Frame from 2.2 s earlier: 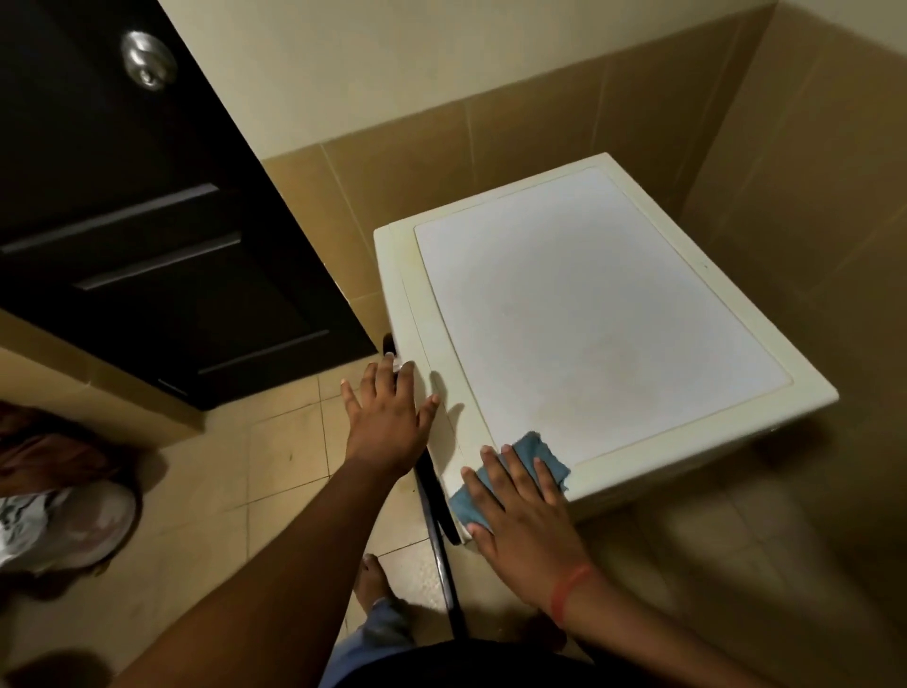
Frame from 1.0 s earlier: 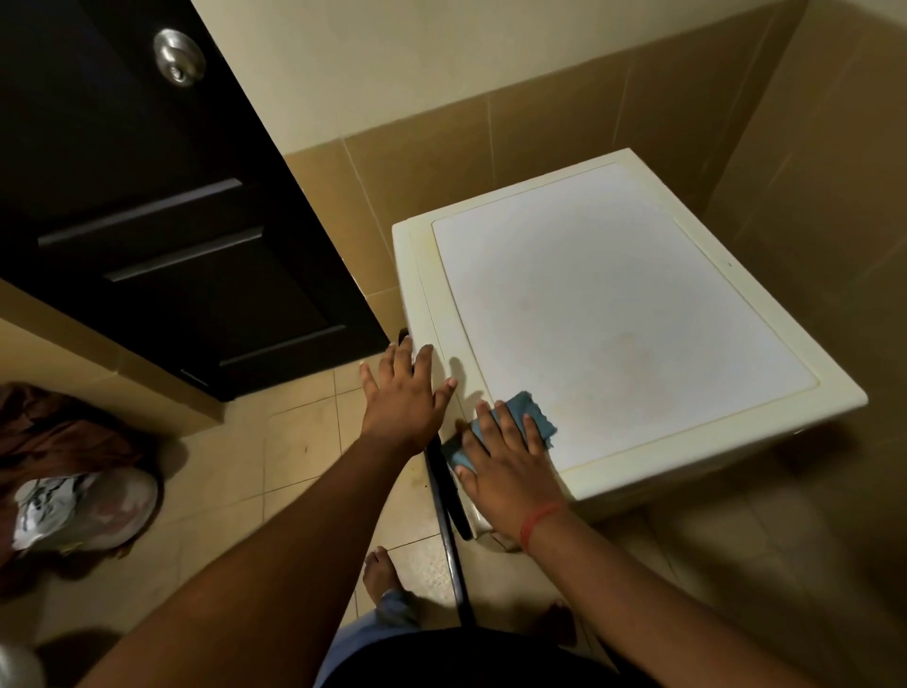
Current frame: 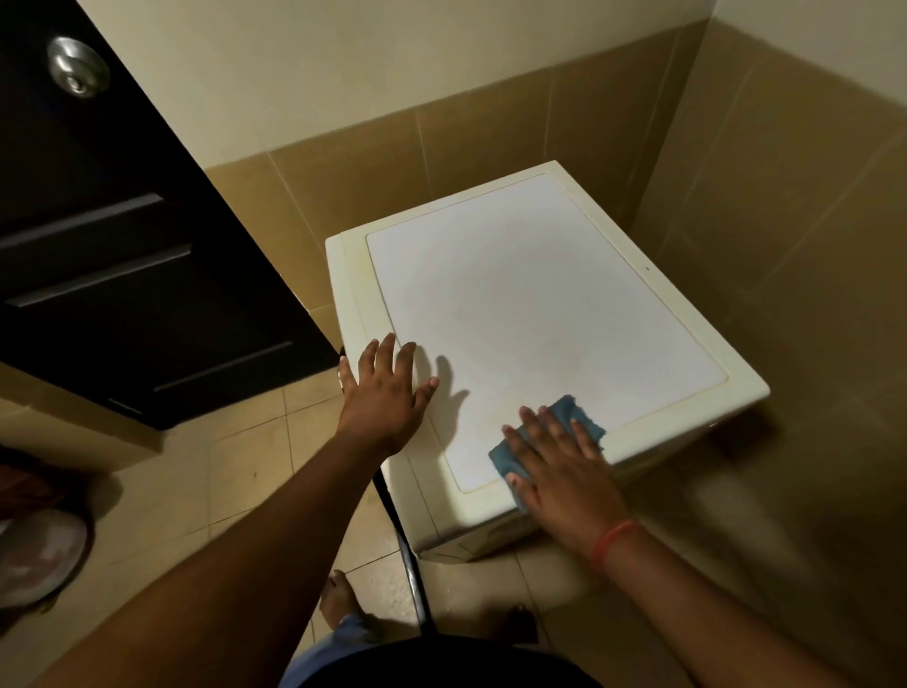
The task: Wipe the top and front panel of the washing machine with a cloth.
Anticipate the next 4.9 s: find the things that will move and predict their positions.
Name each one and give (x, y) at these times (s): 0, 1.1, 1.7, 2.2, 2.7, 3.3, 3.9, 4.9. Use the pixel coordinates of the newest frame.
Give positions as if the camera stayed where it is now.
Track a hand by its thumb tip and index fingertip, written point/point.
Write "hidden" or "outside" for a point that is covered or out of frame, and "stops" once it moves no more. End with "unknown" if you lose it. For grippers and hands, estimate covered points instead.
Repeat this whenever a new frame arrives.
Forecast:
blue cleaning cloth: (547, 441) (649, 403) (711, 376) (712, 368) (638, 384) (521, 432) (430, 441) (405, 413)
left hand: (432, 375)/(409, 342) (495, 381)/(471, 341) (506, 387)/(484, 346) (504, 383)/(480, 343) (462, 387)/(437, 349) (417, 396)/(390, 361) (366, 414)/(340, 384) (321, 348)/(315, 318)
right hand: (517, 472)/(514, 431) (611, 418)/(614, 382) (681, 379)/(682, 350) (670, 363)/(685, 334) (607, 392)/(606, 358) (489, 470)/(491, 425) (396, 483)/(401, 436) (369, 440)/(385, 397)

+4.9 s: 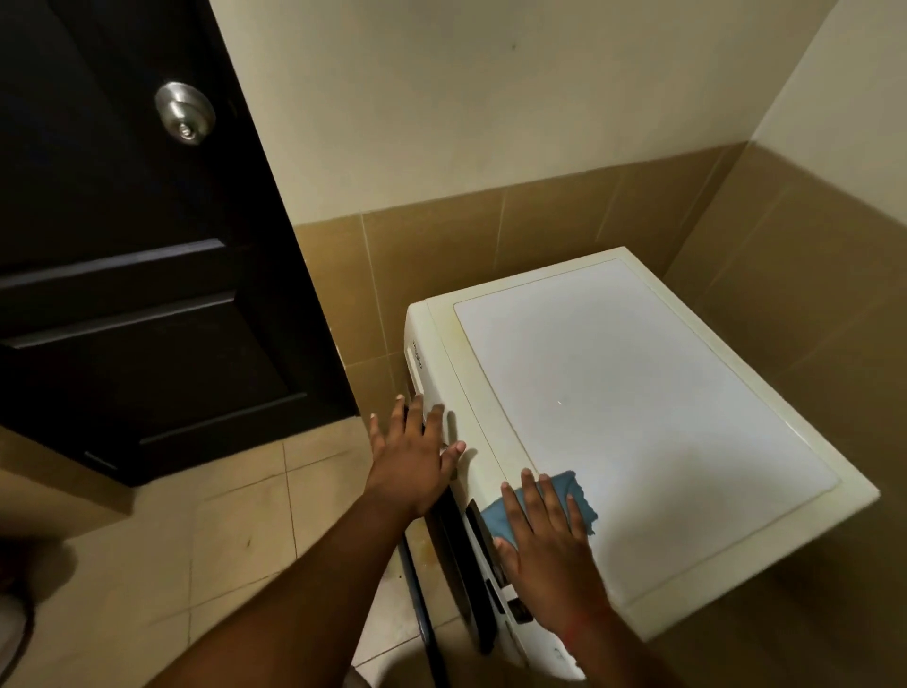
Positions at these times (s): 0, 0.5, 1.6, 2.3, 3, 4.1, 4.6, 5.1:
blue cleaning cloth: (540, 511) (525, 475) (654, 459) (696, 448) (742, 430) (739, 386) (692, 400) (638, 436)
left hand: (459, 438)/(438, 401) (462, 429)/(438, 396) (536, 431)/(499, 398) (590, 424)/(555, 389) (606, 411)/(570, 376) (601, 418)/(555, 384) (573, 418)/(527, 383) (540, 416)/(501, 382)
right hand: (503, 540)/(511, 489) (489, 499)/(498, 455) (635, 484)/(622, 447) (673, 466)/(661, 433) (721, 437)/(715, 411) (728, 387)/(723, 370) (678, 398)/(675, 384) (625, 450)/(620, 415)

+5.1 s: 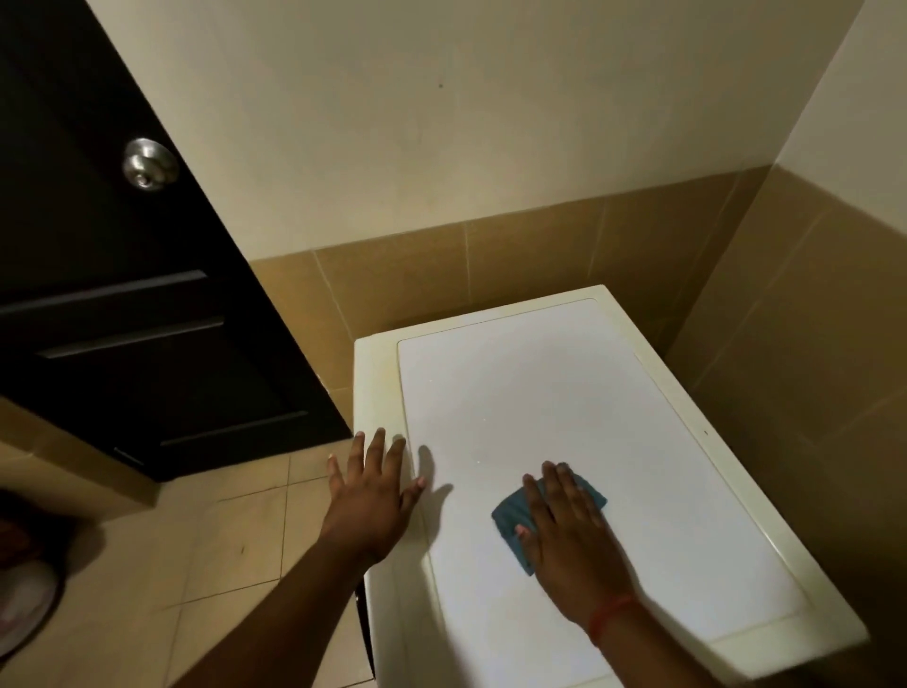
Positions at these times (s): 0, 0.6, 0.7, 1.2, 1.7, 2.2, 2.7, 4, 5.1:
blue cleaning cloth: (547, 511) (409, 507) (406, 484) (375, 455) (411, 518) (470, 459) (548, 443) (647, 422) (425, 481)
left hand: (421, 476)/(398, 433) (355, 469)/(337, 432) (345, 467)/(329, 432) (297, 452)/(289, 420) (291, 442)/(285, 408) (374, 459)/(359, 419) (434, 460)/(413, 420) (459, 475)/(437, 431) (356, 453)/(336, 424)
right hand: (525, 526)/(535, 482) (382, 525)/(395, 481) (374, 501)/(394, 463) (349, 466)/(368, 433) (399, 535)/(394, 494) (447, 467)/(464, 439) (529, 450)/(535, 424) (623, 423)/(633, 407) (400, 502)/(410, 463)

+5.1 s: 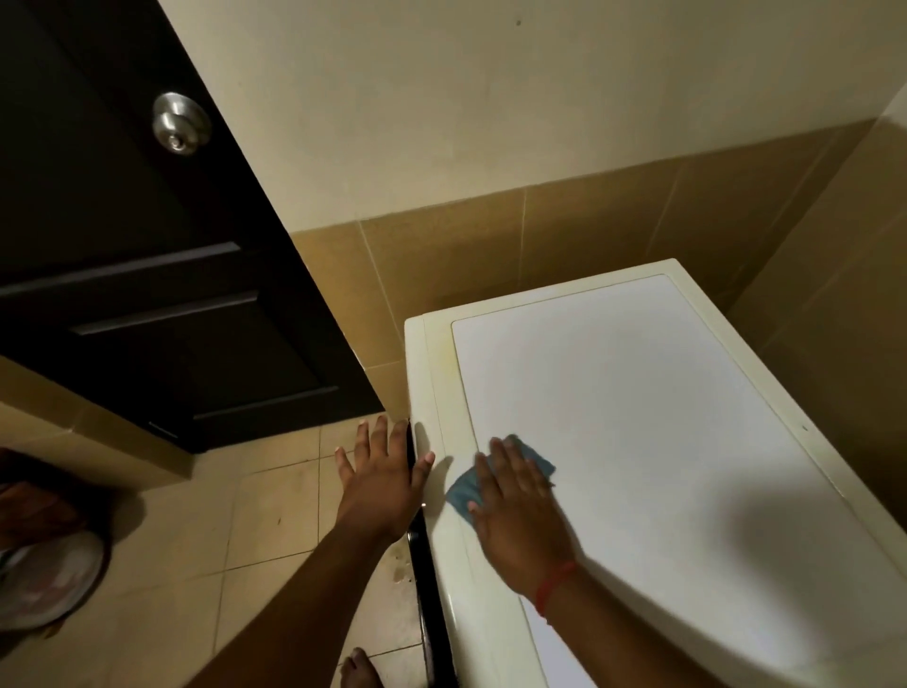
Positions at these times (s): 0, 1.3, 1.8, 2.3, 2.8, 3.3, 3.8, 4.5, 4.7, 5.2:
blue cleaning cloth: (500, 479) (550, 452) (672, 437) (705, 432) (743, 419) (729, 506) (640, 535) (467, 504) (457, 486) (467, 469)
left hand: (427, 450)/(400, 415) (471, 453)/(445, 405) (539, 457)/(509, 407) (571, 457)/(539, 405) (553, 465)/(522, 413) (513, 473)/(482, 420) (492, 475)/(468, 423) (303, 413)/(309, 364) (289, 397)/(297, 347) (346, 376)/(364, 331)
right hand: (476, 502)/(481, 459) (530, 472)/(531, 436) (654, 443)/(657, 413) (699, 440)/(692, 411) (717, 422)/(717, 396) (718, 520)/(705, 477) (614, 553)/(625, 505) (439, 501)/(481, 472) (436, 476)/(479, 453) (435, 461)/(477, 448)

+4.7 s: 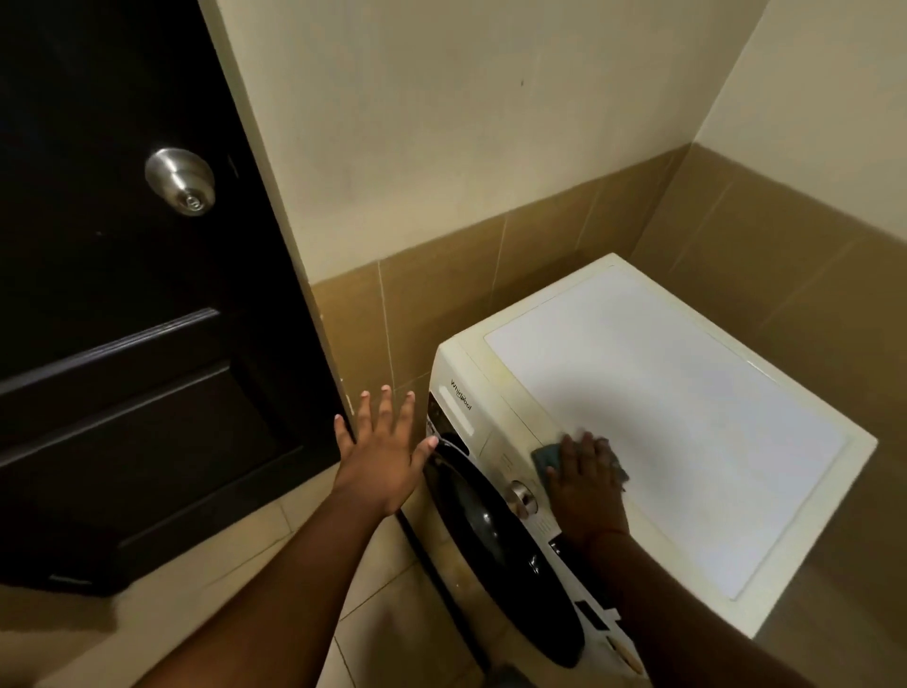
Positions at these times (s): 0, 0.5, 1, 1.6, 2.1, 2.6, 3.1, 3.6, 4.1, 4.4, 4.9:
blue cleaning cloth: (578, 462) (572, 448) (582, 429) (563, 414) (545, 396) (489, 351) (479, 341) (580, 400) (607, 416) (613, 421) (617, 421)
left hand: (432, 433)/(407, 387) (471, 398)/(454, 357) (521, 350)/(507, 319) (538, 320)/(540, 302) (535, 319)/(546, 297) (521, 302)/(529, 280) (512, 298)/(518, 275) (533, 314)/(542, 295) (559, 334)/(568, 317) (584, 334)/(586, 314) (596, 349)/(593, 321)
right hand: (561, 460)/(581, 431) (548, 451)/(567, 430) (563, 431)/(581, 410) (540, 413)/(567, 400) (523, 391)/(551, 382) (467, 349)/(489, 339) (451, 340)/(472, 330) (561, 392)/(589, 390) (589, 408)/(610, 401) (589, 413)/(611, 406) (588, 417)/(608, 407)

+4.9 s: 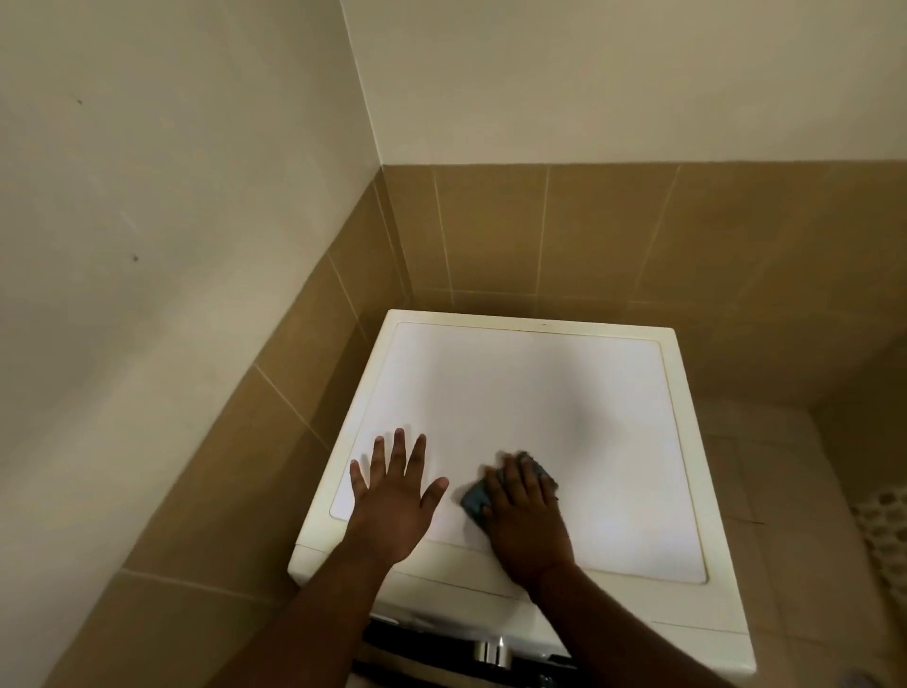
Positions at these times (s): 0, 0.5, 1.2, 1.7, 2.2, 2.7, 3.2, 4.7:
blue cleaning cloth: (509, 491) (489, 489) (364, 474) (358, 460) (455, 463) (505, 426) (526, 375) (410, 316)
left hand: (440, 480)/(416, 431) (421, 468)/(407, 420) (315, 455)/(327, 416) (311, 444)/(327, 409) (358, 439)/(365, 405) (426, 429)/(418, 404) (456, 405)/(443, 383) (387, 378)/(379, 353)
right hand: (484, 514)/(491, 480) (468, 508)/(474, 474) (334, 495)/(350, 464) (338, 482)/(348, 449) (432, 478)/(449, 447) (485, 434)/(500, 412) (510, 377)/(521, 361) (392, 318)/(402, 303)

